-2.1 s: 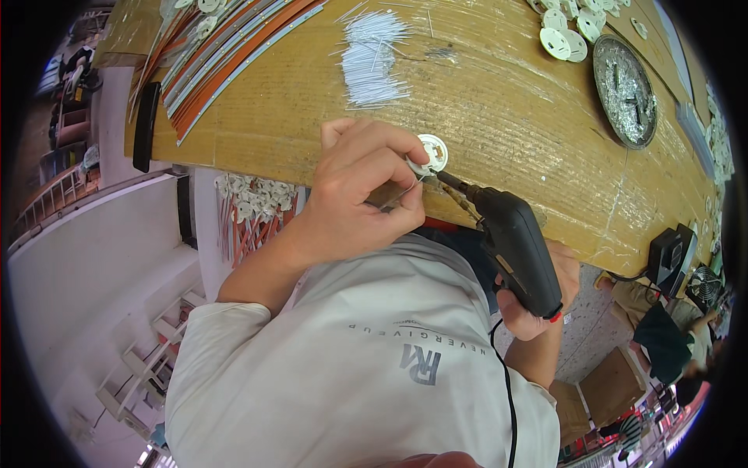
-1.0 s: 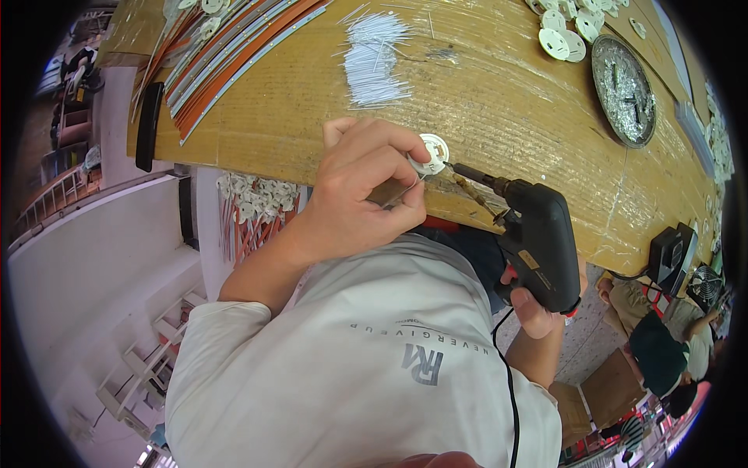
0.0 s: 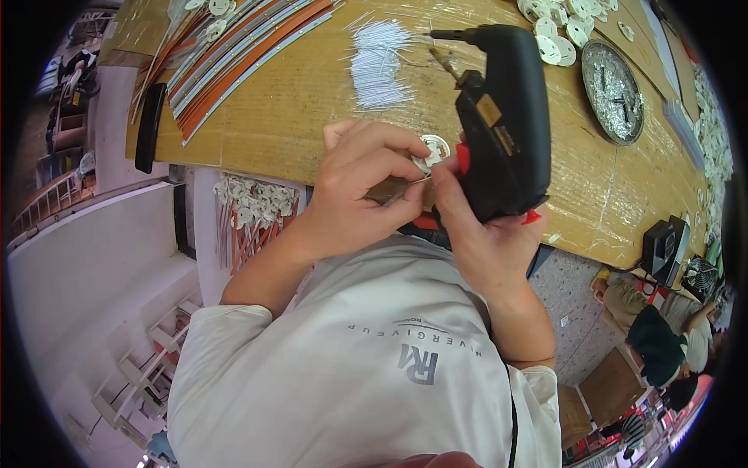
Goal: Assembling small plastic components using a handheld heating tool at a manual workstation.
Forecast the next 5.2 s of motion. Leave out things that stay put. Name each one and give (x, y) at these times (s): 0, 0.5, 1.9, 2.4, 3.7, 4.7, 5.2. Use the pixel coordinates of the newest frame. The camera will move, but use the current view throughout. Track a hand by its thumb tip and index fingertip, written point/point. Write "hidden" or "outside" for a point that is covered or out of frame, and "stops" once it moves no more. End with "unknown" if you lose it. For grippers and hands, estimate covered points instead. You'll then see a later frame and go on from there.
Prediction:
black soldering gun with red trigger: (503, 126) (518, 126) (582, 191) (583, 192) (515, 215) stops
thin LED strip: (400, 193) (385, 196) (361, 228) (376, 212) (362, 226) stops
left hand: (418, 185)/(418, 178) (413, 182)/(416, 174) (412, 153)/(416, 149) (416, 150)/(422, 145) (412, 156)/(418, 152) stops
right hand: (439, 178)/(458, 145) (458, 174)/(478, 140) (538, 225)/(533, 180) (543, 226)/(539, 177) (501, 263)/(495, 248) (499, 256)/(493, 260) (500, 255)/(492, 260)

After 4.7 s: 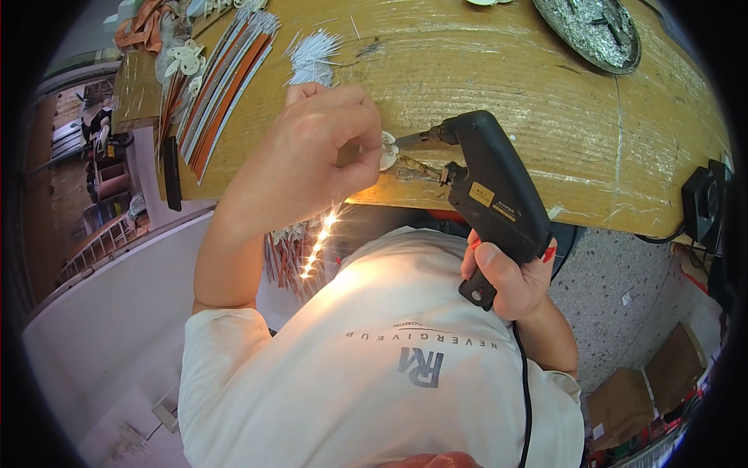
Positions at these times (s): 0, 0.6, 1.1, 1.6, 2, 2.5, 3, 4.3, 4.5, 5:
black soldering gun with red trigger: (494, 194) (494, 194) (510, 192) (495, 194) (526, 195) (511, 177) (529, 169) (489, 175) (485, 171) (583, 149)
round white plastic disc: (387, 151) (388, 150) (387, 150) (388, 150) (396, 166) (419, 226) (419, 214) (392, 227) (397, 221) (354, 253)
thin LED strip: (323, 234) (325, 232) (326, 230) (327, 229) (315, 228) (368, 247) (344, 231) (336, 235) (340, 229) (286, 298)
left hand: (365, 157)/(364, 151) (365, 156)/(366, 152) (365, 156)/(365, 153) (366, 156)/(366, 152) (374, 175)/(374, 170) (391, 232)/(392, 228) (394, 223)/(387, 207) (391, 243)/(398, 198) (392, 242)/(399, 197) (349, 262)/(353, 238)
right hand: (483, 244)/(479, 249) (485, 243)/(480, 249) (497, 248)/(486, 212) (486, 244)/(479, 248) (501, 254)/(489, 215) (423, 263)/(446, 180) (415, 253)/(446, 166) (429, 241)/(432, 177) (429, 239)/(431, 178) (522, 202)/(527, 143)

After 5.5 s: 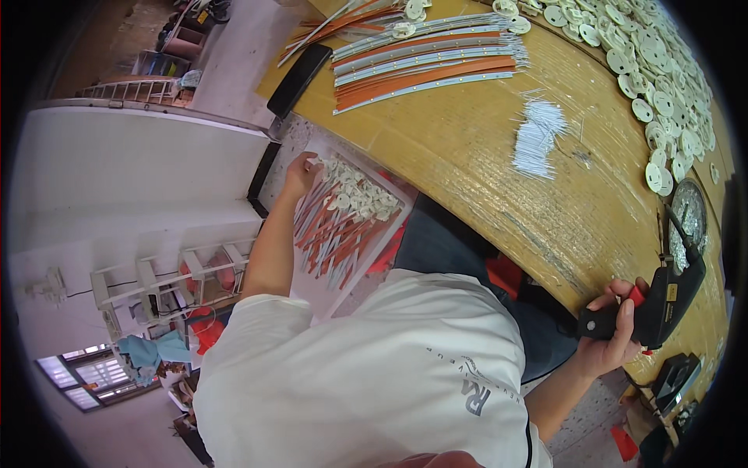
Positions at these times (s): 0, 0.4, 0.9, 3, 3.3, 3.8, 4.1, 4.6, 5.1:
black soldering gun with red trigger: (667, 295) (666, 309) (669, 304) hidden (670, 295) (668, 294) (666, 297) (663, 303) (605, 275)
left hand: (327, 168)/(321, 158) (346, 185)/(340, 174) (603, 118)/(602, 105) (536, 204)/(544, 193) (532, 180)/(529, 178) (538, 173)/(537, 169) (533, 173)/(534, 174) (537, 202)/(556, 198) (531, 293)/(547, 291)
right hand: (633, 306)/(645, 277) (633, 316)/(642, 281) (643, 319)/(650, 277) unknown

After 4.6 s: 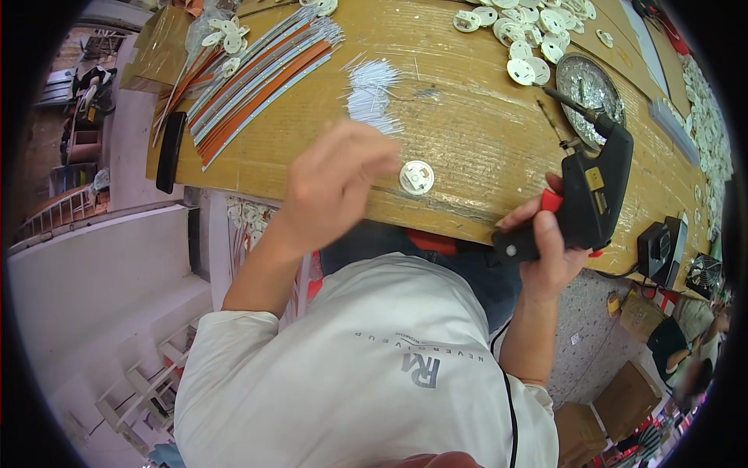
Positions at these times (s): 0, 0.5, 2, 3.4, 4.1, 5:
black soldering gun with red trigger: (594, 187) (505, 193) (509, 222) (515, 224) (521, 217) (519, 185)
short white wire: hidden (432, 237) (402, 180) (399, 183) (396, 183) (417, 172)
left hand: (388, 162)/(397, 149) (428, 250)/(434, 242) (402, 182)/(399, 182) (403, 185)/(398, 183) (403, 182)/(399, 182) (413, 183)/(415, 173)
right hand: (550, 215)/(551, 174) (447, 241)/(459, 197) (494, 274)/(500, 255) (497, 274)/(502, 255) (501, 261)/(504, 246) (479, 245)/(473, 190)

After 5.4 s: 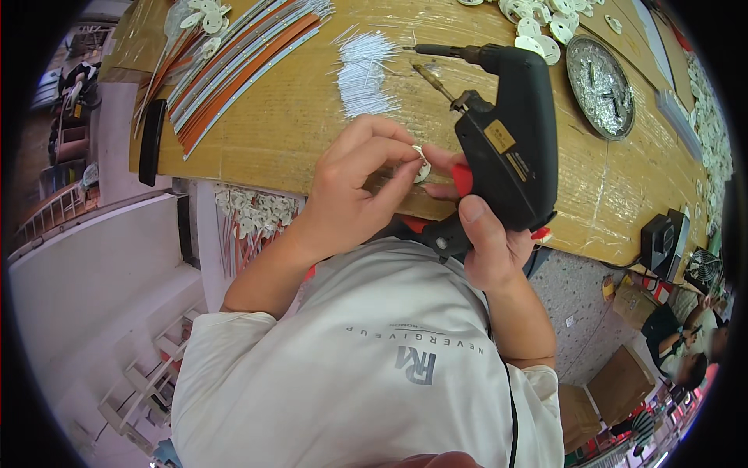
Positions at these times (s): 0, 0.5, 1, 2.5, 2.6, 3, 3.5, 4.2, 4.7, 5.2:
black soldering gun with red trigger: (508, 140) (555, 151) (550, 157) (520, 196) (520, 197) (520, 195) (537, 196) (542, 195) (561, 179) (563, 170)
right hand: (468, 200)/(461, 141) (520, 198)/(512, 149) (516, 203)/(504, 153) (510, 253)/(502, 216) (511, 255)/(502, 216) (510, 254)/(503, 214) (527, 254)/(514, 212) (530, 250)/(522, 202) (549, 231)/(530, 190) (551, 213)/(530, 180)

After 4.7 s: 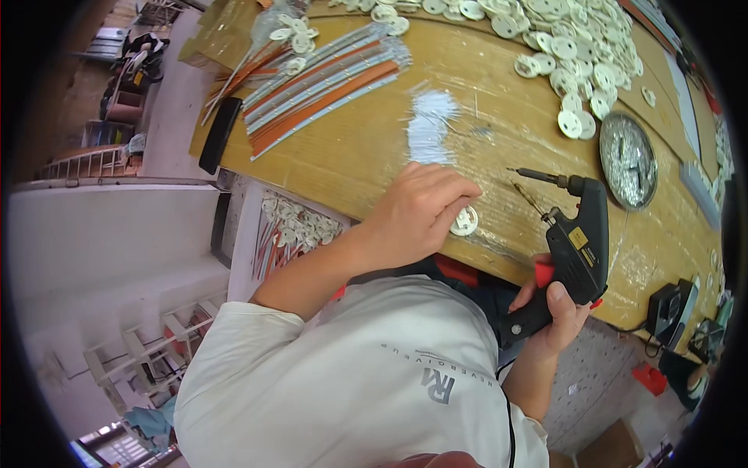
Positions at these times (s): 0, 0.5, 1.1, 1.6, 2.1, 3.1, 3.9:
black soldering gun with red trigger: (581, 241) (585, 234) (587, 241) (572, 235) (562, 246) (538, 296) (516, 303)
thin LED strip: hidden hidden (390, 93) (466, 263) (476, 263) (440, 245) (441, 248)
left hand: (466, 202)/(474, 196) (399, 94)/(395, 84) (374, 101)/(370, 104) (445, 266)/(446, 267) (466, 272)/(469, 267) (447, 236)/(449, 238) (449, 238)/(451, 240)
right hand: (563, 284)/(554, 248) (568, 269)/(556, 239) (557, 272)/(554, 241) (497, 261)/(524, 219) (488, 266)/(517, 228) (520, 327)/(528, 312) (517, 327)/(520, 313)

